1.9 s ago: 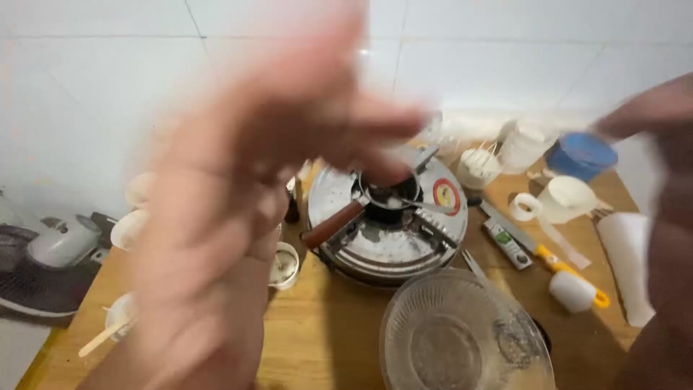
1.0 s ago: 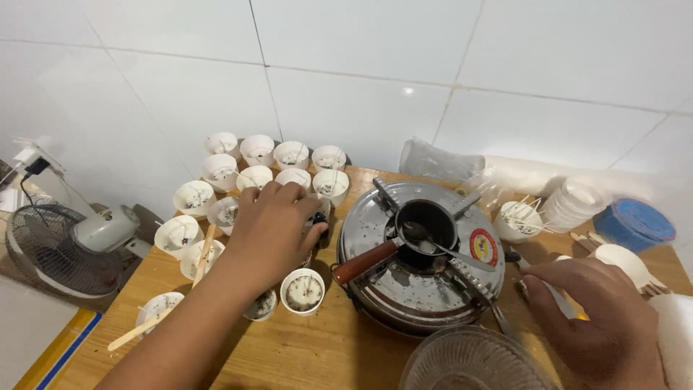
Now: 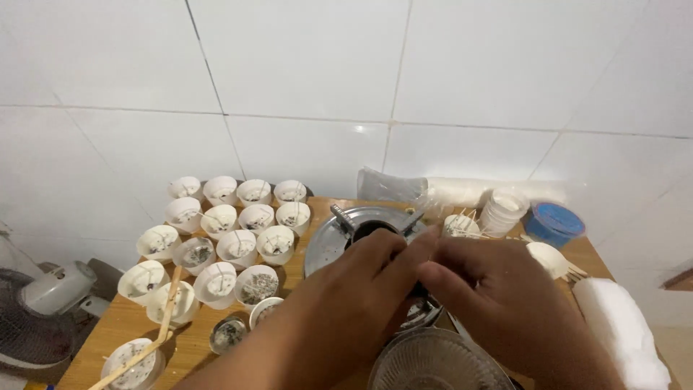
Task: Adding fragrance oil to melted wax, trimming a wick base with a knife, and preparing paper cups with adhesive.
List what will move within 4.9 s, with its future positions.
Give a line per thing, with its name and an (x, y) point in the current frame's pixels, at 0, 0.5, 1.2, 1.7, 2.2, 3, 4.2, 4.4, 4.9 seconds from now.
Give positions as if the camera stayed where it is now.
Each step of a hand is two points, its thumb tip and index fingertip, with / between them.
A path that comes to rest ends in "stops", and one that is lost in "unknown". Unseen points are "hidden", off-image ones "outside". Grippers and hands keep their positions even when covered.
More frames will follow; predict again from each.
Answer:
small amber glass bottle: (337, 254) (392, 259) (391, 257) (394, 251) (327, 200) (314, 193) (349, 213) (353, 214) (360, 226)
black dropper cap with glass pipette: (352, 245) (434, 261) (423, 256) (434, 250) (471, 214) (401, 235) (419, 212) (414, 214) (396, 229)
left hand: (415, 291)/(430, 233) (413, 260)/(403, 261) (381, 234)/(385, 262) (378, 229)/(384, 255) (314, 175)/(304, 207) (303, 164)/(291, 198) (345, 205)/(355, 209) (349, 211)/(358, 209) (359, 220)/(368, 215)
right hand: (425, 263)/(436, 296) (448, 234)/(476, 285) (459, 251)/(446, 267) (450, 238)/(456, 273) (490, 202)/(490, 250) (408, 238)/(403, 230) (434, 216)/(432, 203) (431, 219)/(430, 204) (413, 231)/(407, 219)

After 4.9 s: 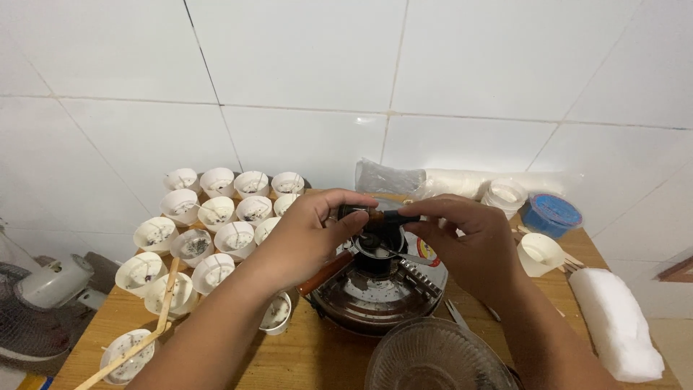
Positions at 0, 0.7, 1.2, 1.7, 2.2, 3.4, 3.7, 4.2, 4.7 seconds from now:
small amber glass bottle: (356, 214) (357, 221) (331, 197) (336, 206) (339, 208) (345, 213) (358, 218) (379, 238) (377, 240)
black dropper cap with glass pipette: (393, 218) (392, 221) (400, 226) (397, 225) (396, 227) (417, 201) (397, 217) (419, 238) (416, 240)
left hand: (356, 209)/(364, 204) (352, 212)/(360, 204) (330, 199)/(332, 190) (339, 205)/(343, 198) (339, 209)/(343, 199) (348, 212)/(350, 204) (365, 217)/(375, 211) (395, 248)/(398, 224) (387, 244)/(406, 225)
right hand: (409, 219)/(404, 207) (411, 221)/(405, 212) (413, 223)/(407, 211) (411, 220)/(406, 211) (410, 221)/(404, 214) (429, 201)/(429, 192) (413, 213)/(408, 201) (445, 217)/(439, 253) (432, 238)/(432, 231)

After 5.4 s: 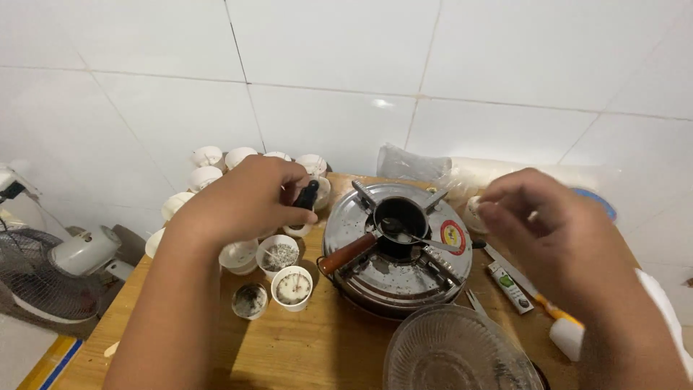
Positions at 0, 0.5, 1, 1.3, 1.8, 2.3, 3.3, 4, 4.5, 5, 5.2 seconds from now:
small amber glass bottle: (300, 209) (308, 225) (313, 238) stops
black dropper cap with glass pipette: (310, 192) (303, 206) (306, 217) (308, 224) stops
clear ribbed plastic bowl: (457, 364) (457, 364) (457, 364) (457, 364) (457, 364) (512, 346) (533, 318) (502, 360) (439, 362) stops
empty white paper cup: (571, 247) (571, 247) (571, 247) (571, 247) (571, 247) (571, 247) (571, 247) (571, 247) (568, 256) (564, 227) (449, 317)
left hand: (314, 220)/(283, 207) (302, 227)/(305, 218) (306, 242)/(296, 231) (303, 227)/(295, 217) (409, 385)/(379, 377) (389, 351)/(386, 347) unknown
right hand: (484, 209)/(484, 214) (504, 215)/(517, 246) (515, 240)/(522, 259) (524, 244)/(538, 267) (478, 315)/(484, 308) (514, 321)/(522, 328) (560, 279)/(567, 282) (559, 329)/(562, 319) (565, 260)/(564, 253) (577, 257)/(573, 254) (484, 338)/(483, 341)

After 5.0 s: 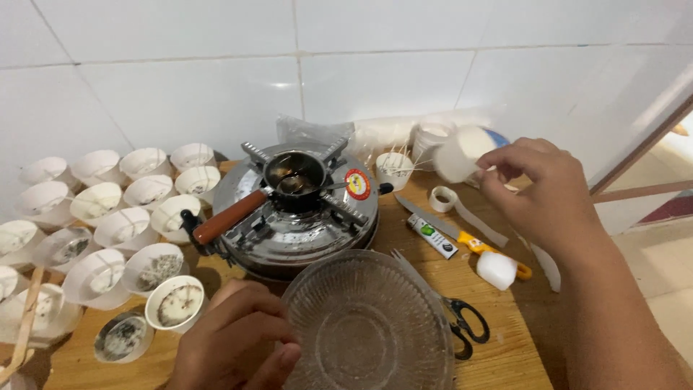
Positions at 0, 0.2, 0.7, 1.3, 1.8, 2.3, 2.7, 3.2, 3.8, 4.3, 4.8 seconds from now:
empty white paper cup: (463, 155) (364, 278) (355, 338) stops
left hand: (298, 343)/(295, 343) (303, 350)/(297, 346) (301, 347)/(296, 343) (305, 348)/(297, 347) (307, 349)/(294, 348) (301, 353)/(295, 344) (305, 351)/(296, 352) (306, 351)/(296, 353) (307, 354)/(297, 353) (316, 354)/(298, 352) (315, 350)/(300, 352)
right hand: (479, 179)/(475, 177) (398, 287)/(398, 291) (390, 349)/(369, 342) (456, 211)/(469, 223) (512, 200)/(515, 203) (473, 235)/(467, 238) (497, 181)/(491, 181) (525, 169)/(517, 175) (452, 187)/(446, 168) (432, 188)/(419, 155) (447, 168)/(437, 131)

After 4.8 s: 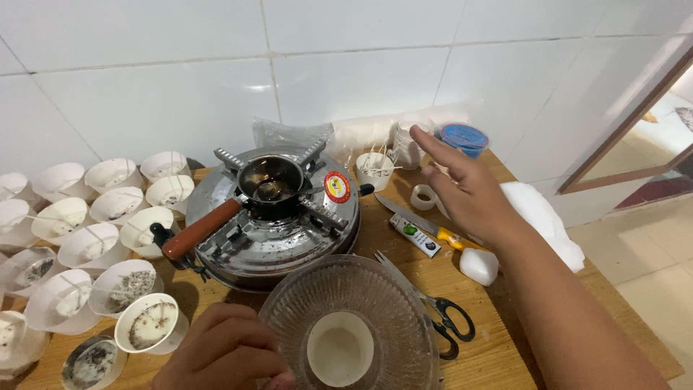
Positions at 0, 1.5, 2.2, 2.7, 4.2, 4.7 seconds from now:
knife with yellow handle: (440, 232) (438, 237) (448, 120) (288, 137) (287, 147) (283, 145)
white candle wick with metal base: hidden (234, 131) (121, 36) (176, 87) (242, 125) (243, 122)
left hand: (297, 366)/(282, 369) (240, 152)/(266, 143) (169, 68)/(167, 63) (216, 107)/(210, 94) (245, 115)/(221, 112) (242, 122)/(206, 127)
right hand: (426, 168)/(414, 130) (413, 207)/(427, 203) (445, 124)/(451, 138) (260, 109)/(228, 100) (268, 123)/(243, 94) (264, 129)/(250, 97)

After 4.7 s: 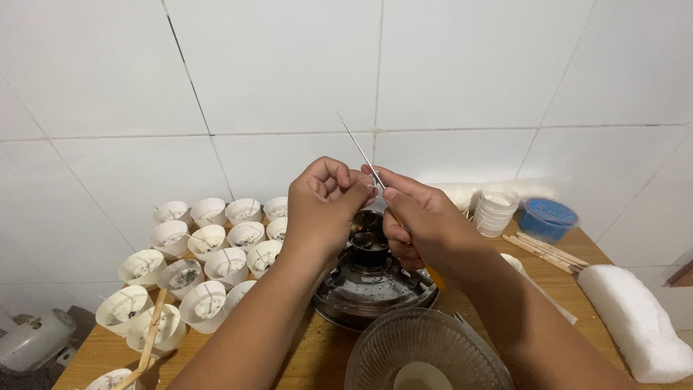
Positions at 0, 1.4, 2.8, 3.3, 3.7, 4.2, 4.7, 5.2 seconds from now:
white candle wick with metal base: (370, 185) (365, 181) (349, 181) (361, 190) (358, 191) (360, 194) (361, 179) (370, 177)
left hand: (369, 185)/(346, 188) (362, 183)/(336, 189) (352, 180)/(341, 171) (366, 183)/(348, 174) (362, 179)/(345, 173) (364, 182)/(347, 177) (378, 179)/(379, 185) (371, 179)/(377, 181)
right hand: (388, 193)/(373, 166) (382, 202)/(361, 166) (398, 189)/(376, 191) (400, 192)/(373, 185) (397, 194)/(371, 178) (392, 194)/(368, 171) (395, 183)/(364, 163) (394, 187)/(370, 162)

